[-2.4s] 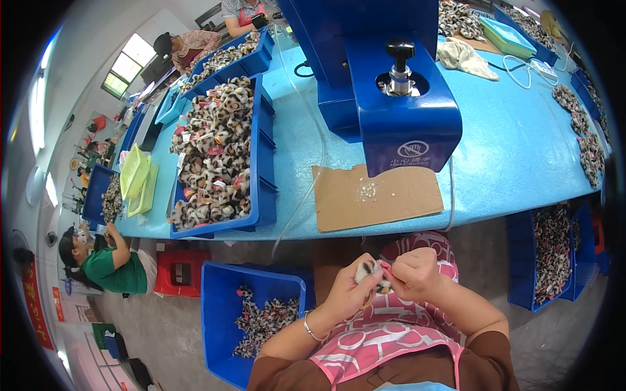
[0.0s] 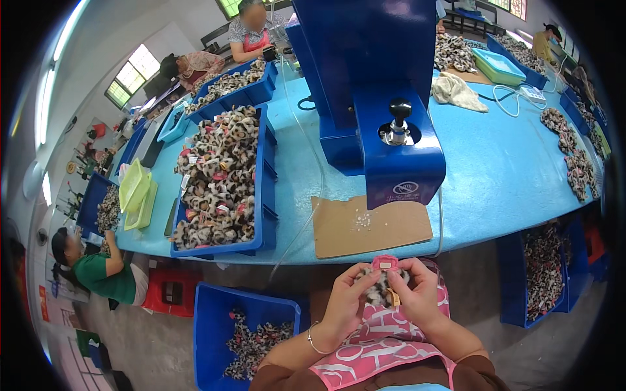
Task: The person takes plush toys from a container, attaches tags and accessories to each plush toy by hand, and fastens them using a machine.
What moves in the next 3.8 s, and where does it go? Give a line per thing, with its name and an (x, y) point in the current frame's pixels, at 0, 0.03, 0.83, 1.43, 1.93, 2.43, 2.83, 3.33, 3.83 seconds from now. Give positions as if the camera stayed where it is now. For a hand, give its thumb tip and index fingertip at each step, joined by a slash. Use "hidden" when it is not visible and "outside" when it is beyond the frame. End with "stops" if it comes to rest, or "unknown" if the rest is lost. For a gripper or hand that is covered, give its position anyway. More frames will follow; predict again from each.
spotted plush toy with pink tag: (380, 284) (380, 285) (380, 284) (380, 284) (379, 284) (382, 265) (388, 234) stops
left hand: (374, 274)/(377, 269) (374, 275)/(377, 270) (373, 272)/(377, 269) (373, 274)/(377, 270) (373, 271)/(377, 269) (374, 252)/(377, 248) (368, 219)/(378, 217) (372, 217)/(378, 207) (372, 219)/(376, 209)
right hand: (389, 274)/(391, 270) (389, 274)/(391, 271) (389, 280)/(392, 269) (390, 280)/(393, 271) (390, 279)/(392, 271) (393, 259)/(394, 252) (399, 218)/(395, 216) (397, 215)/(393, 209) (396, 215)/(392, 207)

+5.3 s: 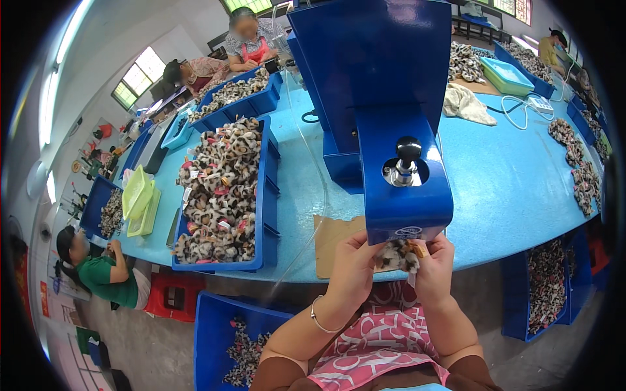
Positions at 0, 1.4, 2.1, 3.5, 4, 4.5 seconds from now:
spotted plush toy with pink tag: (398, 255) (413, 261) (561, 215) hidden (580, 212) (580, 212)
spotted plush toy with pink tag: hidden hidden hidden (208, 183) (285, 256) (351, 322)
left hand: (385, 230)/(391, 224) (376, 255)/(385, 247) (422, 283)/(424, 281) (214, 187)/(202, 192) (278, 273)/(274, 269) (363, 326)/(348, 284)
right hand: (411, 237)/(407, 230) (400, 260)/(406, 241) (570, 216)/(573, 213) (525, 241)/(528, 234) (343, 303)/(344, 293) (356, 326)/(363, 321)

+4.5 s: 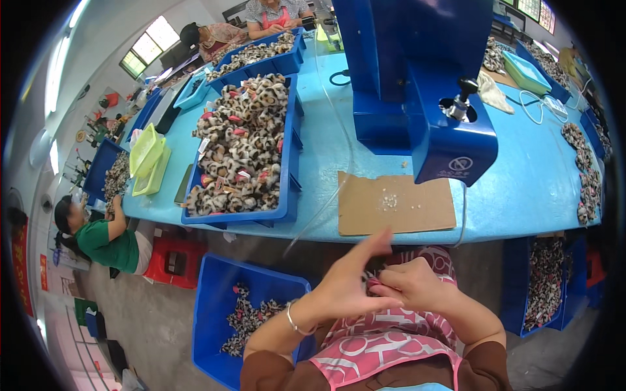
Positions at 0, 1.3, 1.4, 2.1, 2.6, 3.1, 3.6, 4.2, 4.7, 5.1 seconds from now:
spotted plush toy with pink tag: (374, 283) (409, 271) (406, 265) (405, 249) (420, 219) (424, 215) (425, 215) (428, 214) (436, 214) (435, 212)
left hand: (390, 285)/(377, 239) (400, 257)/(411, 259) (398, 254)/(409, 256) (399, 245)/(404, 239) (409, 206)/(409, 203) (411, 200)/(411, 190) (412, 198)/(413, 190) (417, 199)/(416, 192) (422, 194)/(421, 188) (423, 189)/(421, 183)
right hand: (378, 287)/(386, 283) (408, 269)/(423, 241) (408, 269)/(423, 240) (419, 249)/(422, 237) (423, 220)/(429, 207) (424, 213)/(433, 200) (427, 212)/(435, 198) (431, 212)/(439, 199) (432, 213)/(440, 197) (432, 209)/(440, 193)

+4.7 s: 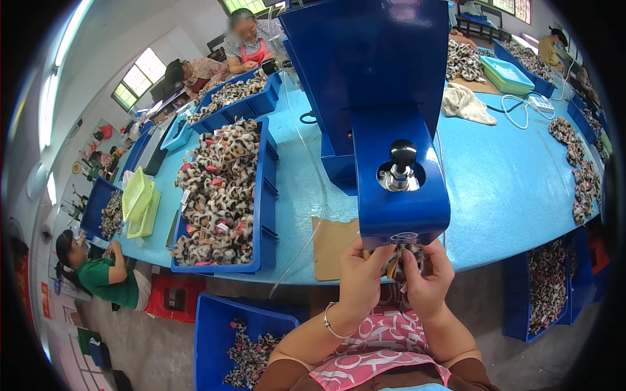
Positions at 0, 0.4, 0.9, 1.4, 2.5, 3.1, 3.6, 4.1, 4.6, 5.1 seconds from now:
spotted plush toy with pink tag: (402, 262) (400, 261) (396, 261) (396, 262) (530, 246) (569, 176) (572, 173) stops
left hand: (390, 240)/(388, 234) (390, 236)/(388, 230) (380, 235)/(380, 226) (373, 238)/(376, 230) (498, 249)/(503, 244) (511, 266)/(513, 231) (507, 269)/(515, 235) (503, 266)/(512, 231) (299, 253)/(291, 253) (260, 146)/(240, 149)
right hand: (403, 256)/(411, 240) (403, 252)/(410, 236) (396, 248)/(405, 234) (393, 248)/(402, 237) (501, 263)/(510, 256) (563, 181)/(564, 179) (567, 176)/(567, 175) (551, 165)/(554, 157) (513, 249)/(514, 242) (353, 325)/(354, 320)

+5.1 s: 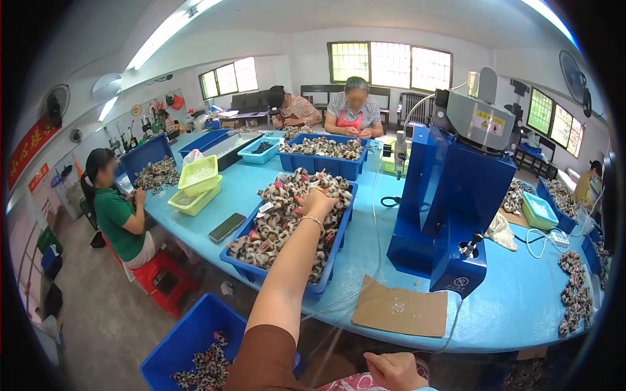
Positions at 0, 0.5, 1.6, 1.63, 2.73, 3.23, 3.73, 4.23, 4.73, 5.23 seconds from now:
spotted plush toy with pink tag: (328, 195) (352, 291) (370, 374) (371, 374) (392, 381) (387, 363) (376, 376) (379, 370) (371, 371) (385, 364)
left hand: (340, 201)/(320, 196) (349, 295)/(339, 292) (383, 372)/(389, 358) (383, 372)/(388, 361) (380, 381)/(385, 372) (381, 371)/(375, 369) (383, 375)/(381, 369) (384, 368)/(390, 366) (376, 372)/(381, 370) (388, 366)/(390, 362)
right hand: (372, 360)/(374, 357) (377, 343)/(376, 340) (382, 374)/(387, 376) (384, 375)/(388, 378) (398, 368)/(399, 377) (402, 350)/(400, 361) (393, 368)/(395, 377) (395, 364)/(396, 370) (396, 367)/(400, 373) (398, 363)/(402, 350)

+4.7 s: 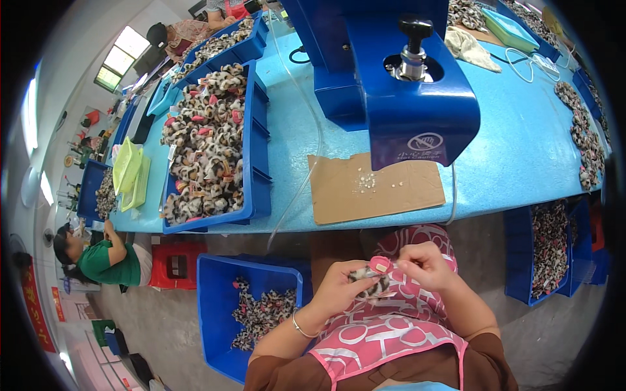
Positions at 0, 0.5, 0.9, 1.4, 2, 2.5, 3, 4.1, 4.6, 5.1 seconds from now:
spotted plush toy with pink tag: (371, 280) (380, 271) (376, 273) (388, 261) (388, 270) (393, 259) (393, 199) (398, 192) stops
left hand: (377, 278)/(382, 273) (386, 272)/(387, 264) (379, 271)/(377, 269) (387, 260)/(395, 250) (390, 270)/(393, 258) (393, 256)/(396, 247) (394, 194)/(394, 189) (387, 187)/(394, 177) (387, 179)/(394, 179) (386, 182)/(390, 180)
right hand: (400, 265)/(408, 271) (396, 267)/(396, 247) (380, 258)/(386, 258) (454, 273)/(456, 260) (395, 257)/(397, 251) (402, 245)/(405, 244) (400, 220)/(414, 200) (407, 202)/(402, 172) (409, 197)/(412, 171) (407, 200)/(411, 172)

